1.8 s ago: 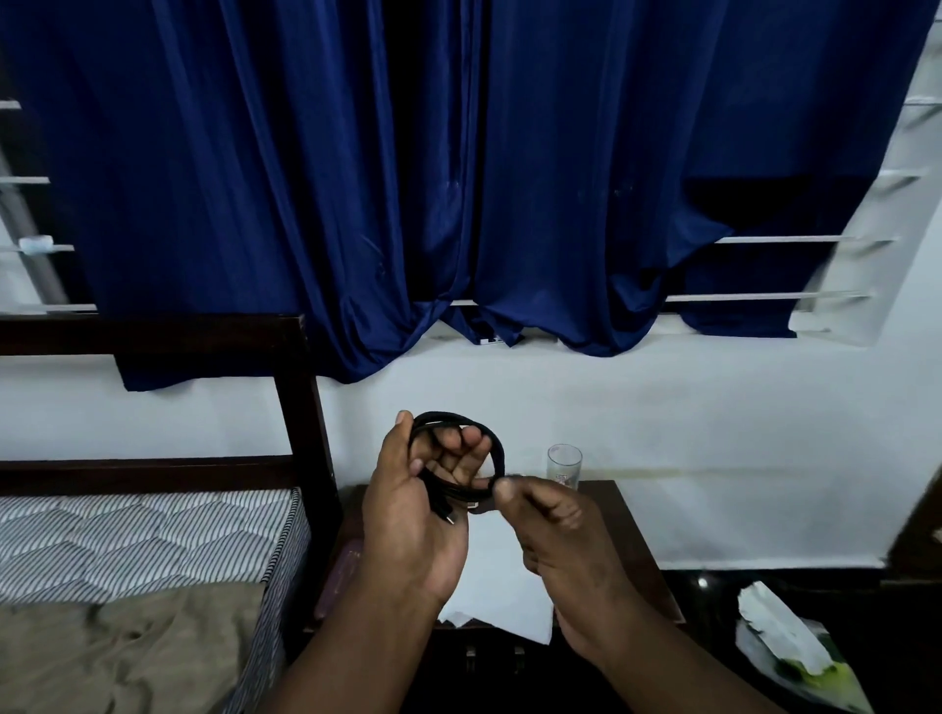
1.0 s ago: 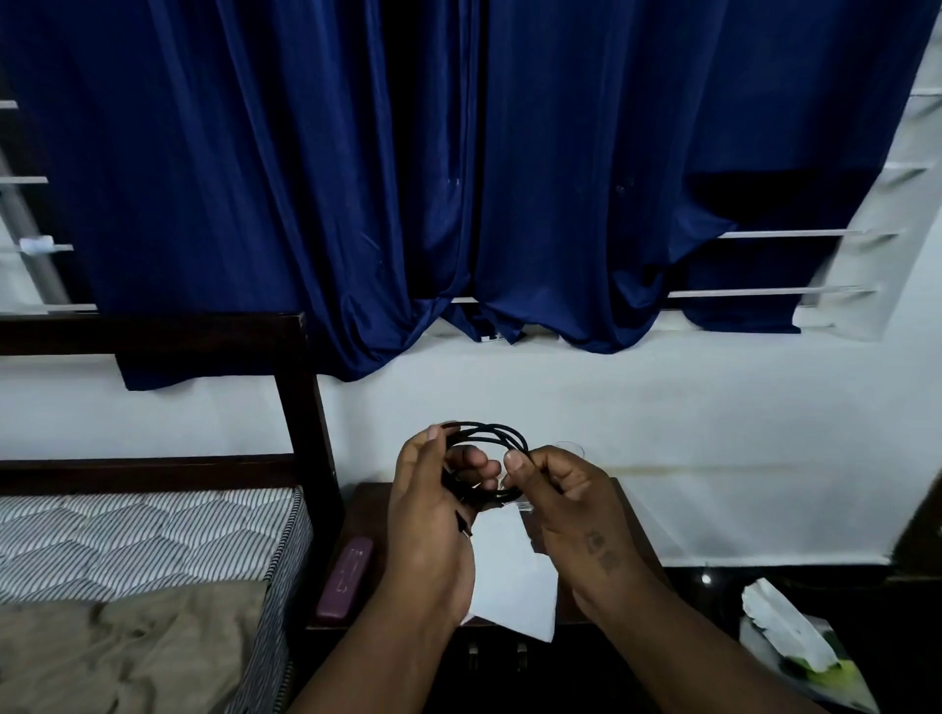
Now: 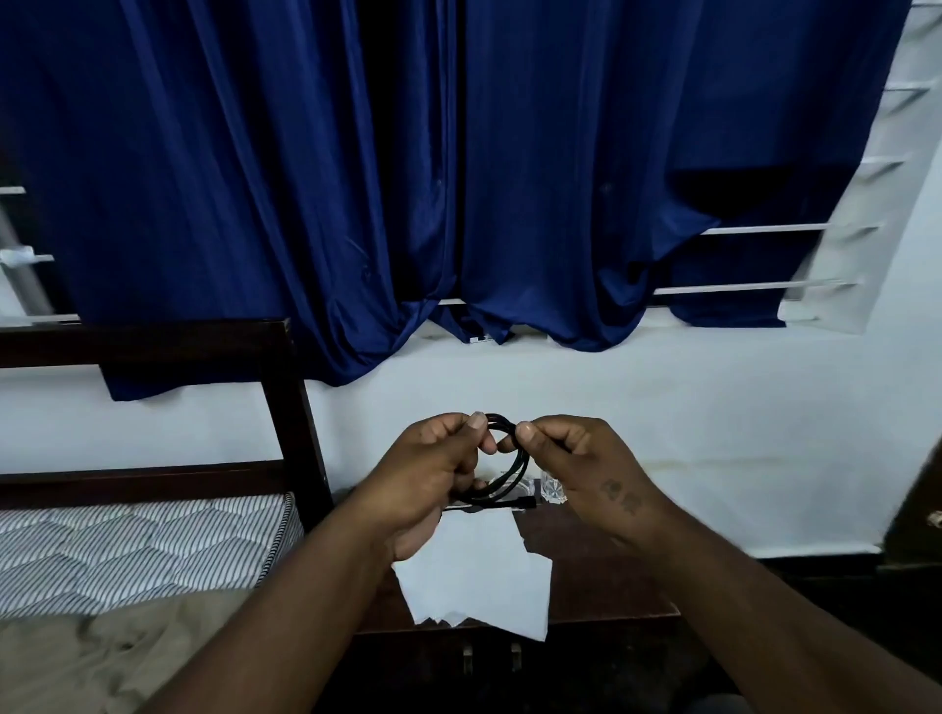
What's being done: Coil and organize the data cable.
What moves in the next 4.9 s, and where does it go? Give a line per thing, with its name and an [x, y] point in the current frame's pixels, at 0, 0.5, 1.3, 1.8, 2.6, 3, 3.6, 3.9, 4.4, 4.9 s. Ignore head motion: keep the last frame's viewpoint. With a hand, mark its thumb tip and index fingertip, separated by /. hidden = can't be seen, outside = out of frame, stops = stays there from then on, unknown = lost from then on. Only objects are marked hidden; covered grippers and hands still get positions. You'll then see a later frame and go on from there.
black coiled data cable: [492, 459] [480, 444] [485, 441] [487, 447] [443, 449] [438, 477] [391, 504] [366, 506] stops
left hand: [483, 415]/[491, 450] [456, 407]/[477, 437] [464, 417]/[485, 450] [461, 412]/[473, 439] [394, 400]/[414, 447] [408, 422]/[430, 458] [360, 508]/[370, 500] [344, 514]/[350, 502] [349, 515]/[348, 506] [341, 511]/[340, 494]
right hand: [522, 426]/[505, 446] [497, 491]/[503, 501] [488, 469]/[512, 446] [502, 446]/[534, 418] [435, 507]/[445, 469] [441, 500]/[448, 473] [396, 510]/[404, 499] [384, 503]/[377, 500] [382, 514]/[371, 512] [380, 513]/[383, 503]

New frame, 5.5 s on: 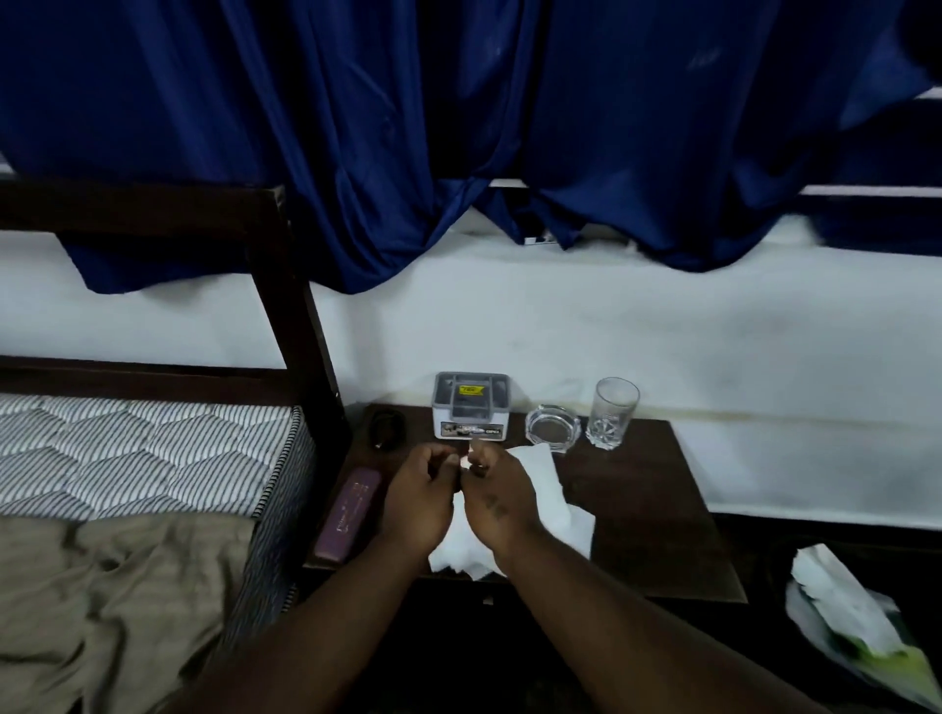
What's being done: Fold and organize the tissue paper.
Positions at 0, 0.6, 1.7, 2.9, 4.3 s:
stack of white tissue paper: [523, 512] [523, 512] [504, 527] [509, 528] [530, 513]
left hand: [455, 459]/[461, 462] [487, 483]/[468, 478] [483, 473]/[469, 455] [494, 472]/[451, 454] [477, 493]/[471, 482]
right hand: [461, 476]/[454, 465] [554, 493]/[562, 487] [553, 480]/[555, 458] [525, 490]/[546, 455] [592, 492]/[592, 478]

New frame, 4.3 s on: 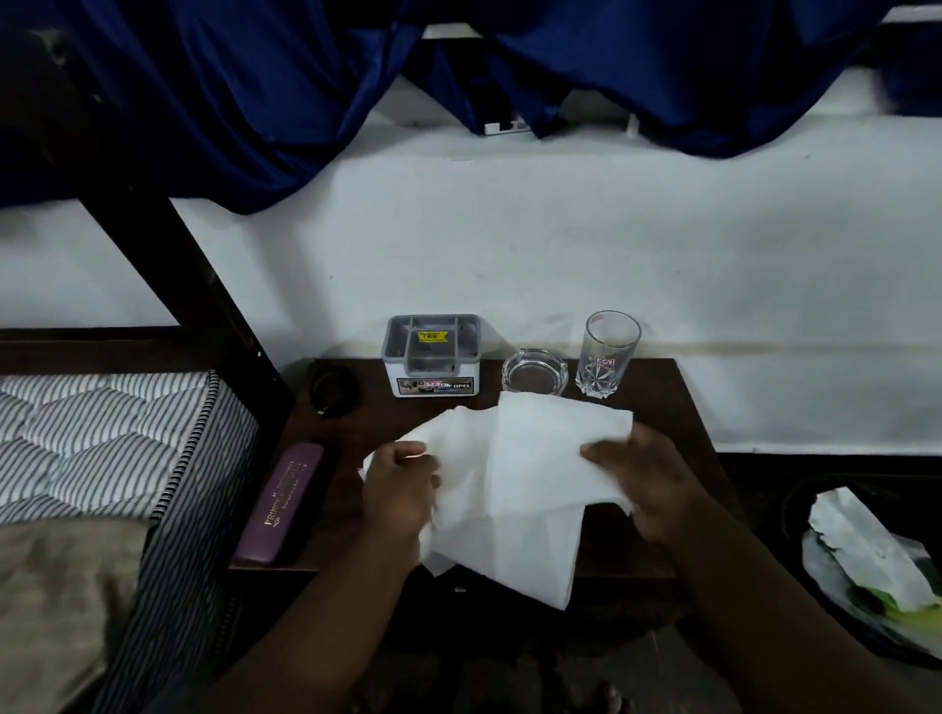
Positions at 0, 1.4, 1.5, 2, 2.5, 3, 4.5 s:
stack of white tissue paper: [508, 478] [494, 492] [496, 494] [521, 465] [499, 504] [476, 504] [499, 488]
left hand: [437, 465]/[430, 452] [487, 451]/[447, 394] [481, 452]/[443, 392] [505, 424]/[476, 350] [543, 565]/[518, 566] [538, 563]/[514, 560] [506, 521]/[483, 490]
right hand: [580, 456]/[580, 438] [504, 446]/[514, 424] [507, 446]/[515, 427] [545, 392]/[530, 397] [542, 486]/[542, 470] [509, 487]/[513, 433] [540, 457]/[538, 436]

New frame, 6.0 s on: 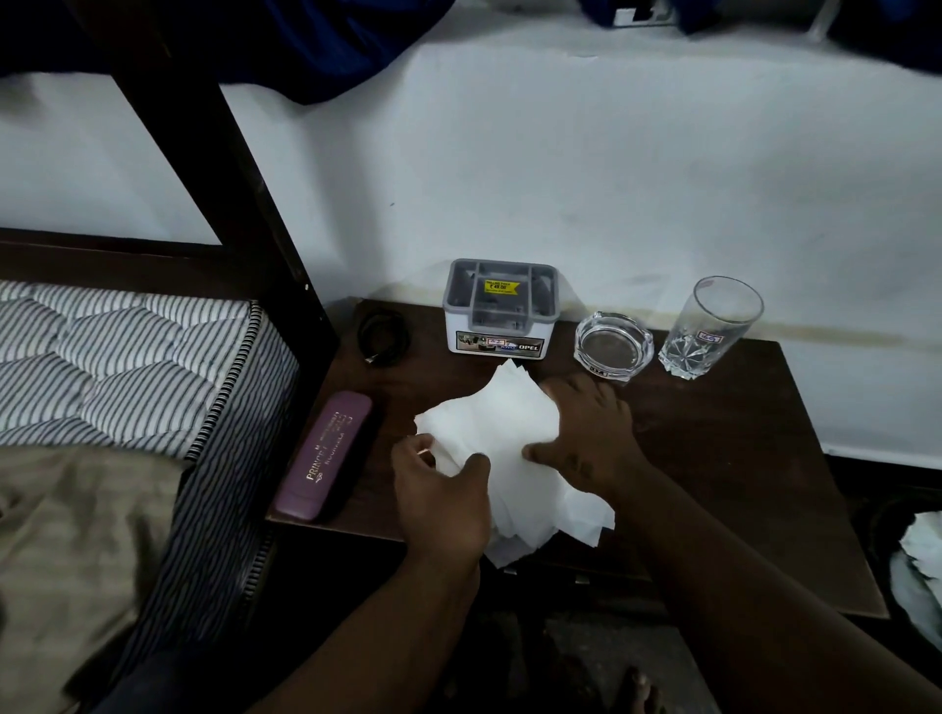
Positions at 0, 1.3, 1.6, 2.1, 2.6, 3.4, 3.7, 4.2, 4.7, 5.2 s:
stack of white tissue paper: [505, 456] [512, 455] [517, 454] [543, 444] [515, 433] [543, 444] [523, 461] [528, 462] [516, 435] [545, 430]
left hand: [478, 456]/[435, 435] [475, 402]/[473, 438] [486, 450]/[482, 432] [511, 431]/[507, 414] [477, 424]/[473, 397] [475, 446]/[482, 436] [424, 402]/[482, 416] [496, 444]/[487, 422] [502, 415]/[483, 379] [525, 436]/[513, 403]
right hand: [520, 447]/[541, 381] [544, 420]/[547, 412] [536, 415]/[554, 405] [575, 421]/[578, 371] [596, 445]/[589, 408] [637, 378]/[622, 373] [550, 411]/[544, 403] [548, 421]/[544, 402] [568, 373]/[571, 388] [576, 407]/[551, 397]

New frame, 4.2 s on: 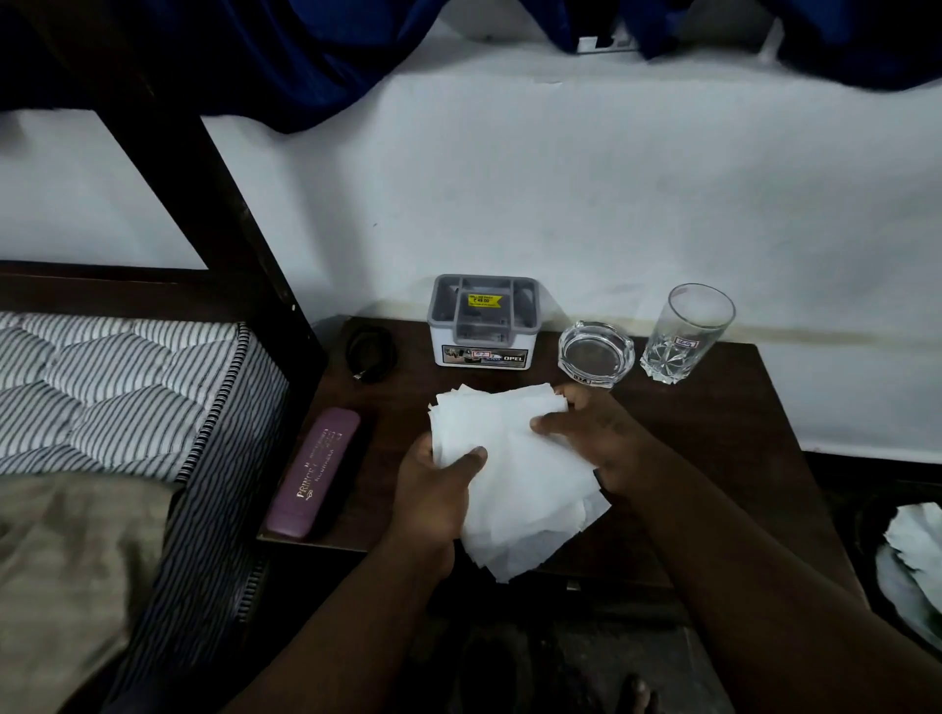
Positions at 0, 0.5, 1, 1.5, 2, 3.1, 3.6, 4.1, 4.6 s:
stack of white tissue paper: [515, 471] [502, 445] [529, 439] [506, 478] [503, 477] [598, 519] [601, 609] outside outside
left hand: [483, 454]/[474, 433] [487, 426]/[468, 391] [509, 446]/[498, 414] [509, 479]/[472, 481] [495, 466]/[409, 454] [586, 527]/[512, 365] [548, 611]/[559, 526] outside/[566, 633] outside/[530, 634]
right hand: [534, 430]/[529, 411] [551, 383]/[555, 396] [558, 415]/[535, 406] [519, 461]/[535, 433] [520, 476]/[543, 404] [604, 500]/[571, 458] [881, 461]/[654, 470] outside/[625, 660] outside/[669, 699]

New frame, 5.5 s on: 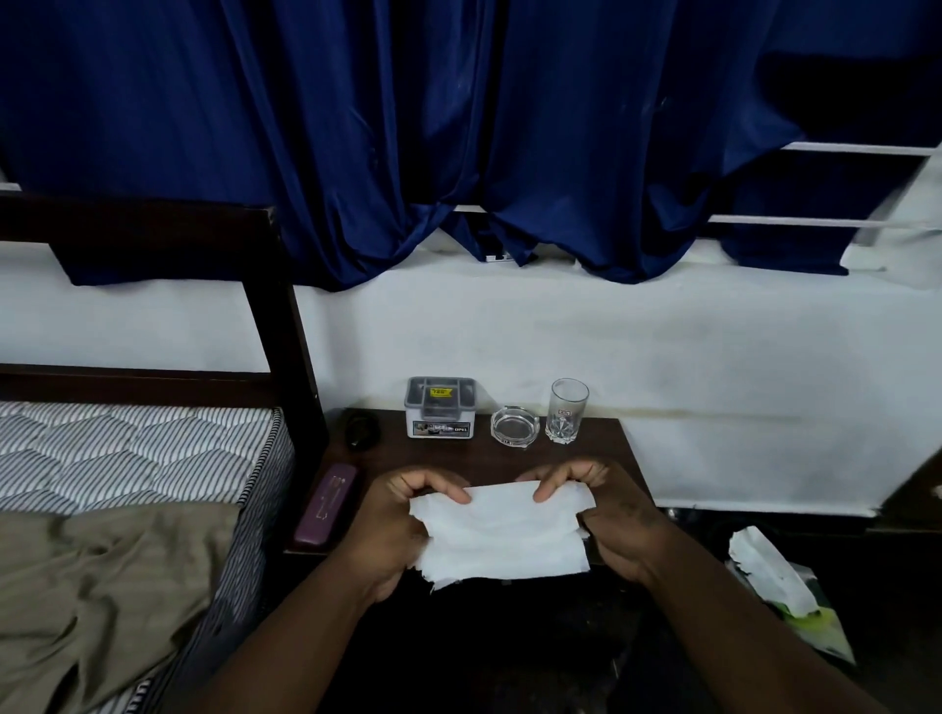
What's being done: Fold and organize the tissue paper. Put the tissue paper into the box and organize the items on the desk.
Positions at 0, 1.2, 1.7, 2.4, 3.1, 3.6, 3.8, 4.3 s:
stack of white tissue paper: [502, 533] [511, 449] [483, 367] [488, 328] [473, 363] [465, 367] [467, 366] [475, 360]
left hand: [430, 545]/[466, 510] [486, 492]/[491, 479] [454, 398]/[461, 382] [446, 385]/[455, 356] [460, 406]/[477, 382] [448, 406]/[467, 393] [449, 408]/[463, 395] [489, 402]/[503, 384]
right hand: [560, 512]/[540, 507] [528, 427]/[500, 412] [496, 383]/[505, 373] [489, 341]/[492, 350] [471, 382]/[479, 384] [459, 382]/[470, 391] [450, 389]/[467, 381] [497, 394]/[527, 363]

